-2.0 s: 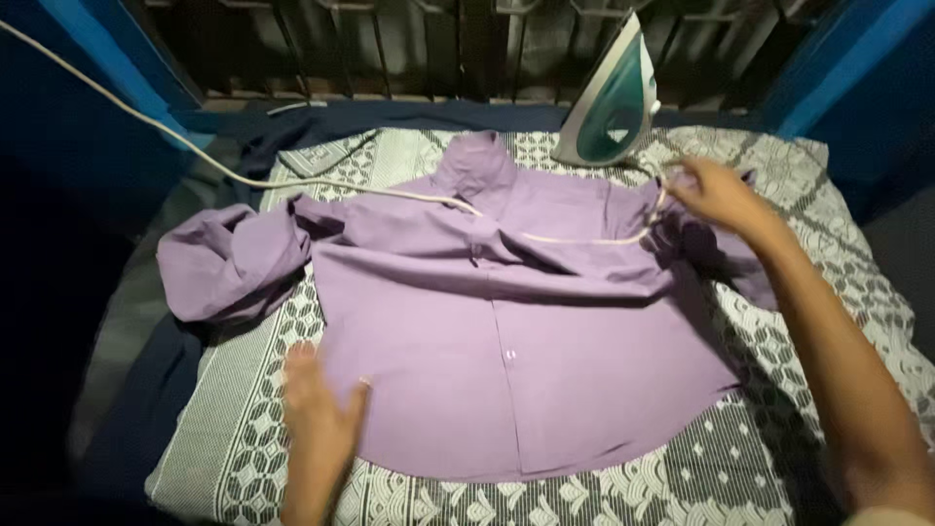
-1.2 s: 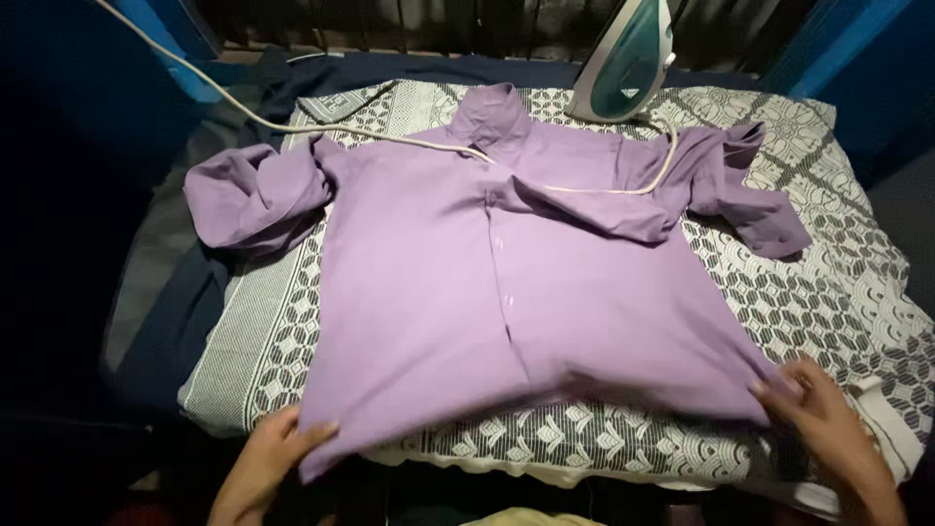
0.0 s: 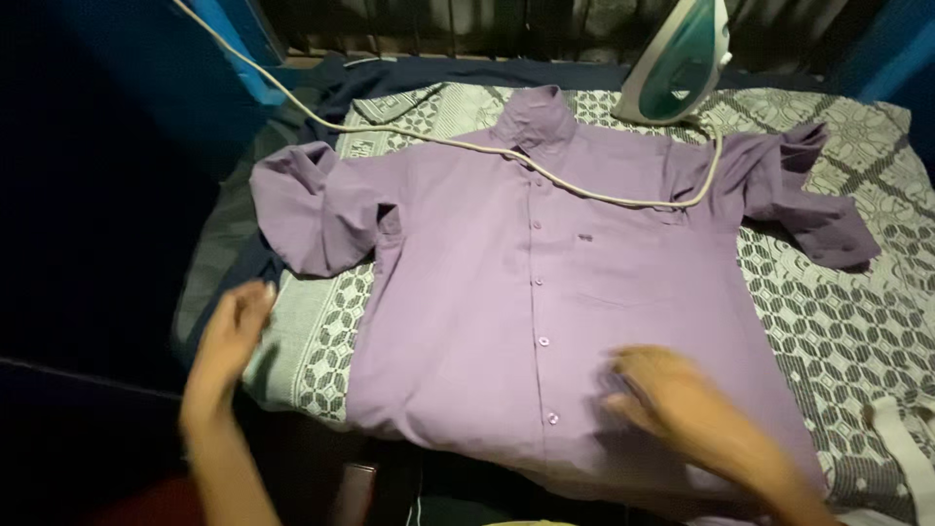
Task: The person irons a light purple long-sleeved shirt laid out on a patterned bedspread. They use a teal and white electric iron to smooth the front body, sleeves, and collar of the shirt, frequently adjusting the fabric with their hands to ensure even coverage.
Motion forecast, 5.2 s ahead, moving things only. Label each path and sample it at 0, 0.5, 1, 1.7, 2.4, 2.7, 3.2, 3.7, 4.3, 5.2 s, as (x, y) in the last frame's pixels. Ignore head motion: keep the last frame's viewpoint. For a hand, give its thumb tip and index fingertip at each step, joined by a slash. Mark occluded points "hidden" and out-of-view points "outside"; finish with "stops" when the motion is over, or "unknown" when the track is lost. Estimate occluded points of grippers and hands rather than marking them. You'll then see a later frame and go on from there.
light purple long-sleeved shirt: (541, 300) (538, 291) (532, 291) (523, 285) (522, 342) (512, 368) (512, 345) (512, 345) (508, 361) (420, 324)
white iron power cord: (467, 146) (467, 146) (467, 146) (467, 146) (467, 146) (467, 146) (477, 193) (455, 74) (461, 86) (461, 86)
left hand: (266, 301)/(258, 294) (275, 212)/(234, 232) (198, 178)/(188, 186) (370, 248)/(336, 278) (320, 313)/(313, 318) (301, 364)/(302, 351) (455, 203)/(458, 177) (433, 108)/(432, 108) (536, 194)/(516, 189) (343, 152)/(299, 114)
right hand: (609, 406)/(609, 366) (426, 374)/(413, 325) (422, 373)/(406, 323) (572, 271)/(588, 244) (792, 358)/(795, 378) (786, 428)/(778, 430) (620, 211)/(612, 194) (602, 54)/(608, 34) (784, 223)/(805, 233) (929, 170)/(922, 189)

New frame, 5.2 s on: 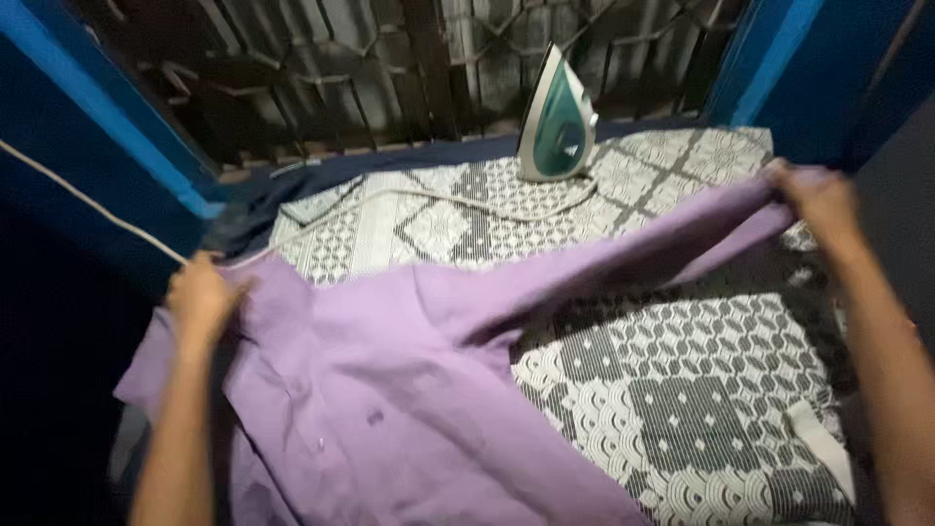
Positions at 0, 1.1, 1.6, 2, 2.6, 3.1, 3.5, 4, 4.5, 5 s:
light purple long-sleeved shirt: (373, 416) (381, 417) (409, 378) (422, 363) (428, 364) (426, 370) (433, 365) (442, 371) stops
left hand: (257, 279)/(211, 256) (449, 341)/(461, 326) (441, 261)/(432, 267) (450, 227)/(437, 235) (461, 237)/(448, 247) (461, 240)/(445, 250) (478, 248)/(476, 239) (503, 302)/(486, 257) stops
right hand: (781, 174)/(787, 190) (844, 238)/(843, 241) (834, 199)/(826, 207) (835, 176)/(840, 185) (840, 171)/(846, 182) (818, 163)/(851, 182) (717, 204)/(722, 187) (627, 314)/(627, 260) (803, 201)/(814, 217) (834, 188)/(819, 193)

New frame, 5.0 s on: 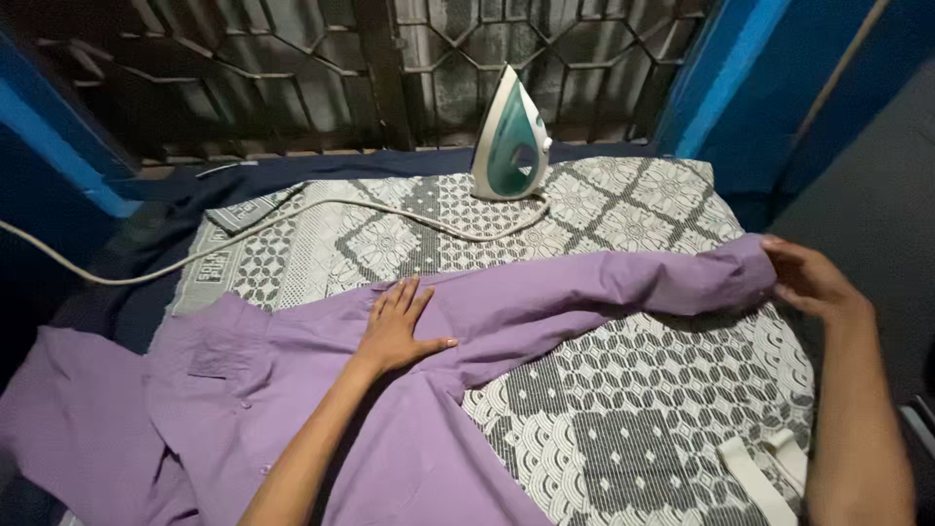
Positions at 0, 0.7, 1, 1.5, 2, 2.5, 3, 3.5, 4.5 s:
light purple long-sleeved shirt: (380, 431) (375, 429) (373, 430) (373, 429) (349, 449) (349, 449) (359, 450) (367, 446) (382, 422)
left hand: (450, 345)/(427, 288) (453, 346)/(427, 279) (452, 349)/(426, 282) (450, 346)/(424, 279) (526, 407)/(503, 351) (303, 330)/(257, 318) (259, 326)/(229, 322) (264, 333)/(230, 331) (377, 407)/(324, 365)
right hand: (770, 239)/(756, 241) (772, 233)/(766, 246) (752, 237)/(756, 244) (739, 242)/(756, 234) (592, 283)/(600, 251) (562, 286)/(572, 266) (377, 348)/(361, 324) (373, 363)/(368, 302) (339, 331)/(321, 309)

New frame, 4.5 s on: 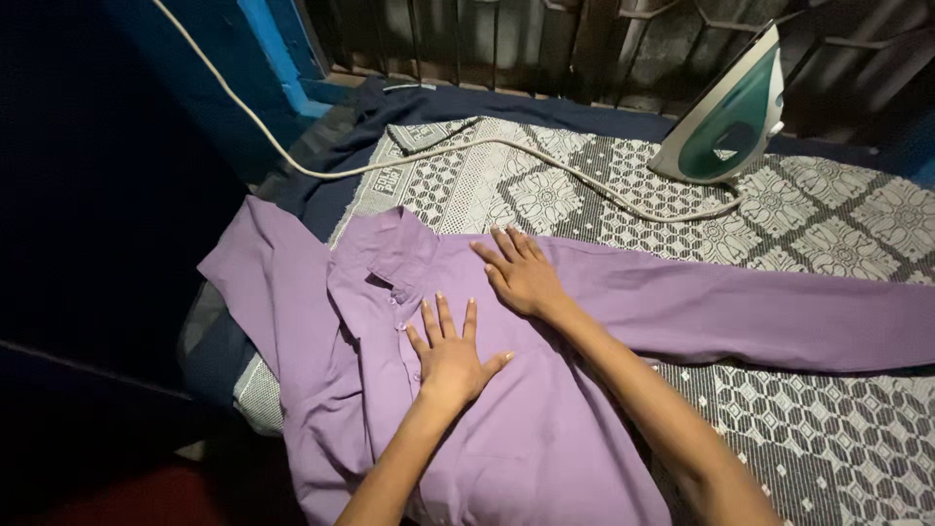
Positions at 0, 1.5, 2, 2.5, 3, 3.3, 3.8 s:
teal and white electric iron: (723, 117) (666, 132) (540, 251) (558, 269) (533, 273) (528, 261) (522, 254)
left hand: (510, 356)/(469, 298) (514, 358)/(456, 300) (455, 356)/(445, 315) (419, 294)/(424, 282) (447, 355)/(441, 340) (460, 398)/(441, 375) (462, 389)/(443, 370)
right hand: (487, 270)/(475, 243) (708, 136)/(705, 115) (585, 241)/(539, 234) (553, 266)/(569, 249) (522, 264)/(533, 257) (515, 251)/(516, 240) (501, 243)/(516, 237)

